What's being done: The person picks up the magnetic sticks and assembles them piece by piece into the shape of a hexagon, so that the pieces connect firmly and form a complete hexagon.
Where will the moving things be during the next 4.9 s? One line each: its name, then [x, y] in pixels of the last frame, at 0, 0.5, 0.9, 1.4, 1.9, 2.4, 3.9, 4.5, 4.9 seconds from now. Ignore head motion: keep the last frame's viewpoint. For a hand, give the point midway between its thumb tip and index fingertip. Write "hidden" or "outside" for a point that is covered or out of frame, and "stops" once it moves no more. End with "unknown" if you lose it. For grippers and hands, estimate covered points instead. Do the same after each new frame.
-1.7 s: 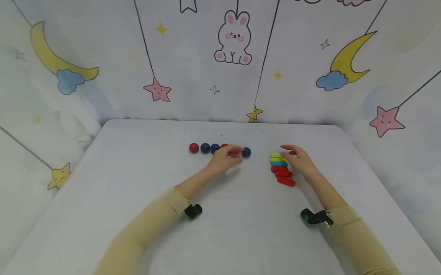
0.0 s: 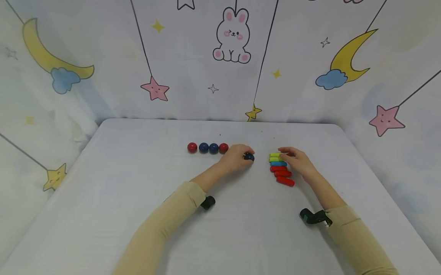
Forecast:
dark blue magnetic ball: [249, 157] [250, 164] [247, 171] [239, 176] [224, 182] [211, 188] [207, 190] stops
yellow-green magnetic stick: [276, 155] [276, 155] [276, 155] [275, 155] [271, 155] [263, 156] [228, 181] [219, 185] [219, 184]
left hand: [255, 157] [255, 166] [251, 170] [242, 175] [227, 181] [214, 188] [210, 191] stops
right hand: [283, 153] [282, 153] [281, 153] [280, 153] [277, 153] [268, 154] [230, 182] [221, 186] [224, 180]

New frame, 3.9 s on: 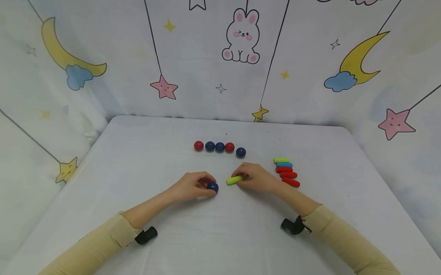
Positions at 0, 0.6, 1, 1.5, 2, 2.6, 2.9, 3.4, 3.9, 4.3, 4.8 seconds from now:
yellow-green magnetic stick: [234, 180] [225, 183] [225, 183] [225, 183] [225, 183] [225, 183] [225, 183] [224, 183] [224, 184] stops
dark blue magnetic ball: [240, 153] [240, 153] [240, 153] [240, 153] [240, 152] [238, 165] [237, 172] [236, 176] stops
right hand: [236, 181] [227, 185] [230, 179] [243, 154] [242, 153] [239, 165] [238, 171] [236, 176] [237, 176] [237, 176] [257, 165]

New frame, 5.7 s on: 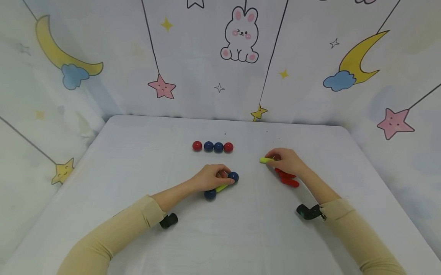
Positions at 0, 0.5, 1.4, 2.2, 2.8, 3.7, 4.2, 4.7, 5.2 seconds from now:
dark blue magnetic ball: [210, 194] [210, 194] [203, 196] [197, 198] [197, 199] [197, 198] [197, 199] stops
yellow-green magnetic stick: [221, 187] [221, 187] [215, 190] [209, 192] stops
dark blue magnetic ball: [233, 177] [233, 177] [227, 179] hidden hidden hidden hidden hidden [220, 186]
yellow-green magnetic stick: [267, 160] [249, 172] [239, 175] [235, 176] stops
red magnetic ball: [228, 147] [228, 147] [228, 147] [228, 147] [228, 147] [235, 156] [245, 167] [246, 172] [243, 173]
right hand: [268, 161] [250, 173] [240, 177] [235, 166] [233, 148] [236, 156] [247, 168] [247, 173] [245, 173]

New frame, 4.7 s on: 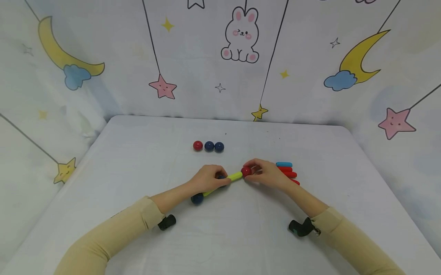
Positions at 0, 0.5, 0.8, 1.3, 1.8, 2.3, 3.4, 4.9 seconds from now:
dark blue magnetic ball: [197, 199] [194, 200] [192, 202] [192, 202] [191, 202] [191, 202] [186, 204] hidden
yellow-green magnetic stick: [208, 192] [207, 192] [205, 193] [205, 193] [205, 194] [205, 194] [200, 195] [183, 196]
dark blue magnetic ball: hidden [220, 185] [217, 186] [217, 187] [217, 187] [217, 187] [212, 188] [195, 190]
red magnetic ball: [246, 172] [243, 172] [242, 173] [241, 174] [241, 174] [241, 174] [237, 175] hidden
light blue magnetic stick: [284, 164] [284, 164] [284, 164] [283, 164] [282, 164] [280, 162] [250, 173] [235, 175]
left hand: [230, 181] [237, 176] [240, 176] [239, 176] [239, 176] [239, 177] [235, 178] [231, 177]
right hand: [248, 173] [245, 173] [243, 174] [270, 161] [286, 162] [282, 162] [249, 173] [235, 166]

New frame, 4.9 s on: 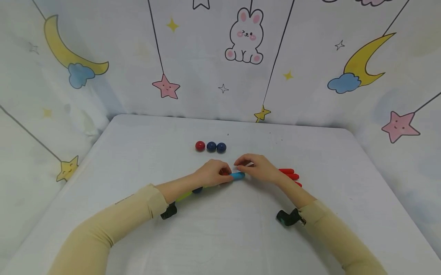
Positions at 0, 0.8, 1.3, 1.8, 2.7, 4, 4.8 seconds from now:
dark blue magnetic ball: [221, 147] [221, 148] [241, 159] [249, 172] [250, 173] [244, 173] [235, 172]
red magnetic stick: [287, 171] [287, 171] [287, 171] [287, 171] [287, 171] [262, 171] [248, 172]
left hand: [233, 178] [233, 178] [233, 177] [232, 177] [249, 173] [243, 174] [242, 174]
right hand: [237, 167] [222, 148] [241, 159] [250, 173] [257, 170] [261, 172] [247, 174]

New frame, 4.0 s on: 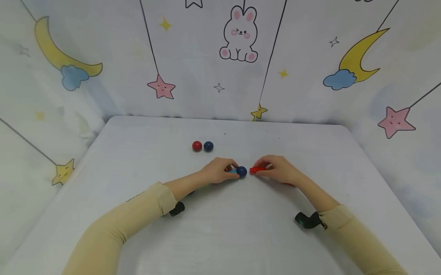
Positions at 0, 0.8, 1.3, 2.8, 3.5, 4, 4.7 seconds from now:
light blue magnetic stick: [233, 173] hidden hidden hidden hidden [217, 171] [213, 174]
dark blue magnetic ball: [241, 172] [232, 171] [226, 170] stops
red magnetic stick: [258, 170] [244, 171] [238, 171] [239, 172] [240, 169] stops
dark blue magnetic ball: [209, 147] [209, 147] [209, 147] [240, 159] [252, 167] stops
left hand: [240, 173] [239, 173] [234, 174] [234, 174] [235, 171] [224, 170] [168, 202]
right hand: [258, 171] [244, 173] [237, 166] [241, 159] [254, 168] stops

